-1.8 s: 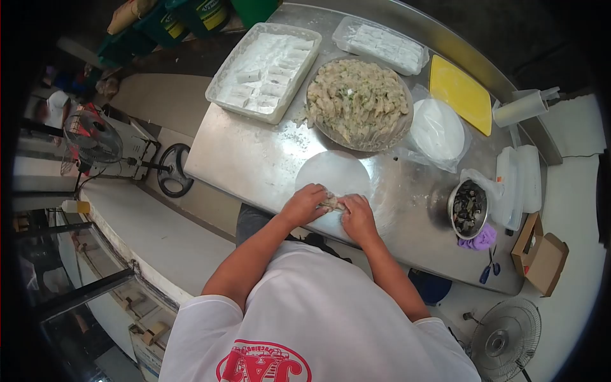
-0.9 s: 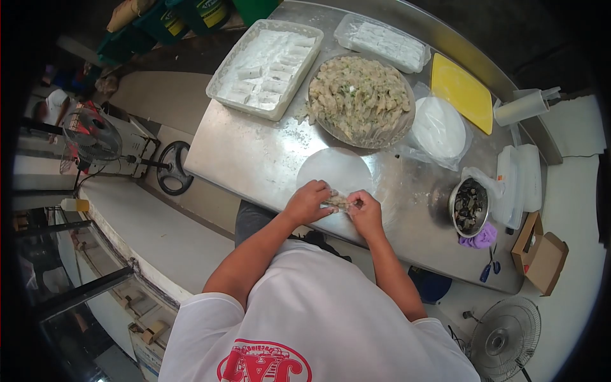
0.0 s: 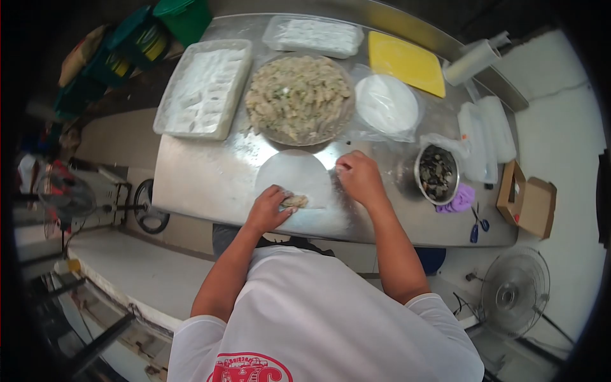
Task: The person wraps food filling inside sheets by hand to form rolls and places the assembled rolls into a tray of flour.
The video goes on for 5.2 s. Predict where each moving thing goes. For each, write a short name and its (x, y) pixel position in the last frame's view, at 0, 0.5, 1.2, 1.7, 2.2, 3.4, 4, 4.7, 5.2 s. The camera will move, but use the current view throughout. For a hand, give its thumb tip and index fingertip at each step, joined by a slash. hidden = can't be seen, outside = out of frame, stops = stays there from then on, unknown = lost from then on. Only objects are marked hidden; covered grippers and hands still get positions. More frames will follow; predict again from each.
small dark food slice: hidden hidden (438, 167) (296, 196) hidden (294, 198) hidden hidden hidden
left hand: (293, 210)/(290, 195) (294, 211)/(291, 194) (294, 211)/(292, 193) (291, 211)/(291, 188) (289, 209)/(291, 196) (279, 198)/(274, 185) (296, 208)/(297, 194) (287, 183)/(291, 171) (291, 184)/(290, 170)
right hand: (343, 167)/(341, 164) (437, 172)/(445, 170) (435, 167)/(438, 163) (296, 200)/(297, 190) (301, 208)/(299, 197) (311, 208)/(309, 198) (316, 203)/(320, 195) (327, 201)/(333, 193) (298, 201)/(298, 195)

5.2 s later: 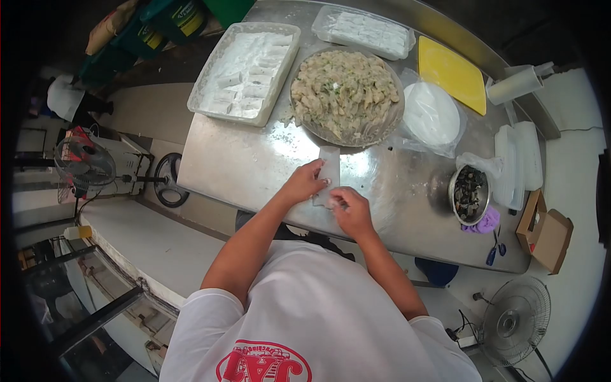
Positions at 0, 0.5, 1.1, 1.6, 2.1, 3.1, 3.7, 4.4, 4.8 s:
thin white round wrapper: (328, 178) (324, 176) (319, 183) (322, 181) (322, 177) (312, 173) (284, 162) (191, 290) (202, 298)
left hand: (327, 182)/(327, 167) (317, 189)/(314, 170) (312, 206)/(319, 194) (314, 200)/(316, 187) (314, 187)/(315, 181) (311, 177)/(312, 166) (270, 163)/(273, 141) (182, 321)/(170, 310) (194, 336)/(180, 321)
right hand: (334, 201)/(335, 195) (332, 201)/(328, 193) (324, 206)/(322, 196) (325, 199)/(322, 189) (327, 187)/(322, 180) (313, 189)/(316, 168) (324, 100)/(329, 79) (213, 316)/(199, 304) (213, 329)/(199, 326)

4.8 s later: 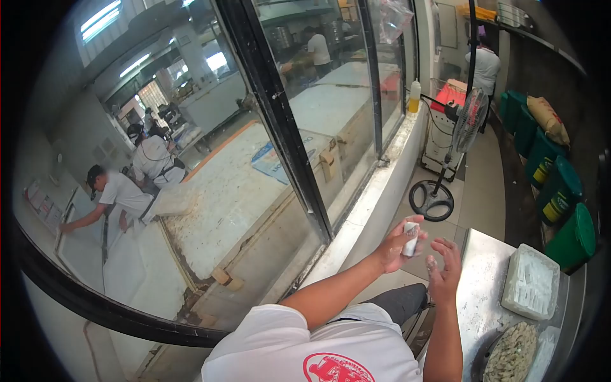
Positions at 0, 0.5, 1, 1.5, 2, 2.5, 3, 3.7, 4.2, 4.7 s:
thin white round wrapper: (410, 239) (461, 319) (540, 268) hidden hidden hidden (535, 270) stops
thin white round wrapper: hidden hidden hidden hidden outside outside (455, 359) (466, 354) (465, 349) (465, 348)
left hand: (417, 233)/(421, 220) (487, 326)/(494, 318) (545, 278)/(556, 277) outside outside outside (438, 347)/(440, 352) (457, 346)/(462, 345) (446, 355)/(450, 351) (446, 358)/(450, 351)
right hand: (429, 258)/(433, 246) outside outside outside outside outside (437, 368)/(436, 368) (446, 362)/(455, 365) (486, 355)/(504, 353) (485, 355)/(495, 352)

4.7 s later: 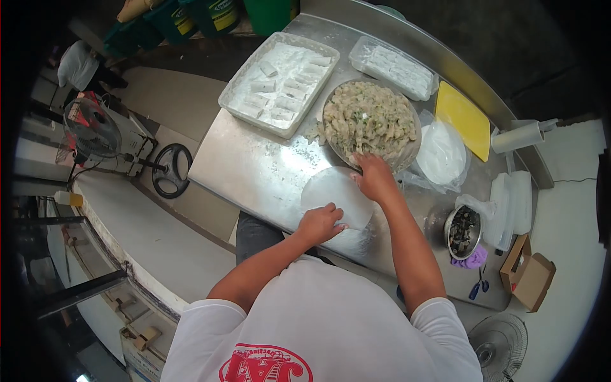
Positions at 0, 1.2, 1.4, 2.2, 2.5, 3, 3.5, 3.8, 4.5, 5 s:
portion of beige minced filling: hidden (377, 167) (380, 171) (337, 216) stops
left hand: (345, 225)/(337, 218) (341, 225)/(341, 214) (341, 224)/(340, 210) (329, 222)/(332, 208) (333, 222)/(334, 210) (334, 222)/(334, 210) (334, 222)/(335, 209) (334, 222)/(336, 207) (330, 221)/(336, 208) (335, 225)/(336, 209)
right hand: (355, 171)/(357, 156) (389, 175)/(378, 166) (387, 180)/(374, 166) (345, 221)/(340, 211) (349, 220)/(348, 213) (380, 199)/(389, 181) (386, 146)/(384, 136) (385, 170)/(375, 165) (342, 220)/(340, 212) (359, 185)/(359, 173)

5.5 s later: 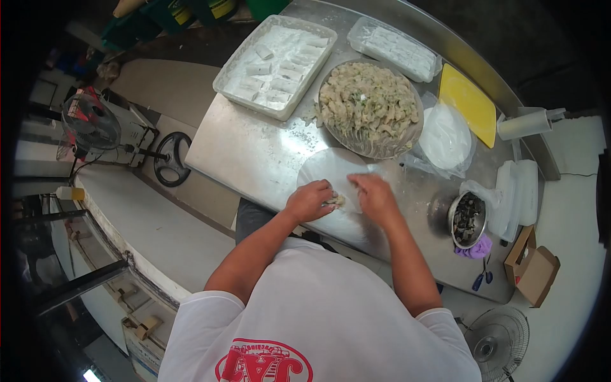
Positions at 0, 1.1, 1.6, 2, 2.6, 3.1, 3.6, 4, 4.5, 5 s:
small dark food slice: hidden hidden hidden hidden (456, 217) (475, 222) (348, 194) (331, 195) stops
left hand: (333, 209)/(333, 194) (328, 203)/(334, 190) (327, 204)/(334, 188) (327, 204)/(334, 188) (328, 203)/(333, 188) (329, 203)/(333, 189) (333, 208)/(338, 183) (327, 206)/(334, 190) (303, 185)/(296, 172) (313, 190)/(308, 172)
right hand: (360, 189)/(352, 181) (413, 198)/(411, 192) (453, 224)/(459, 214) (455, 225)/(457, 218) (455, 222)/(458, 216) (480, 224)/(478, 215) (349, 197)/(350, 193) (338, 205)/(338, 197) (361, 205)/(360, 192) (375, 180)/(383, 165)

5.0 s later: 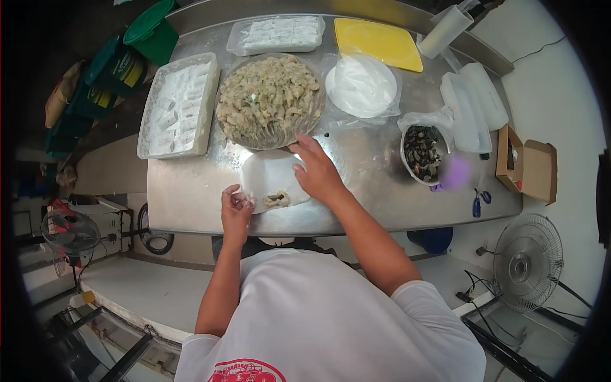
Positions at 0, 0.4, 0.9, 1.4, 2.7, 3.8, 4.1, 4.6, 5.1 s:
left hand: (252, 201)/(240, 188) (274, 198)/(271, 184) (279, 210)/(274, 188) (278, 208)/(274, 188) (276, 208)/(276, 197) (262, 190)/(262, 168) (266, 205)/(261, 190) (268, 210)/(268, 200) (266, 201)/(263, 191)
right hand: (295, 166)/(293, 147) (306, 205)/(313, 196) (405, 165)/(407, 160) (412, 164)/(414, 160) (311, 201)/(316, 196) (282, 205)/(278, 201) (281, 203)/(274, 196) (279, 205)/(275, 198) (278, 197)/(272, 188)

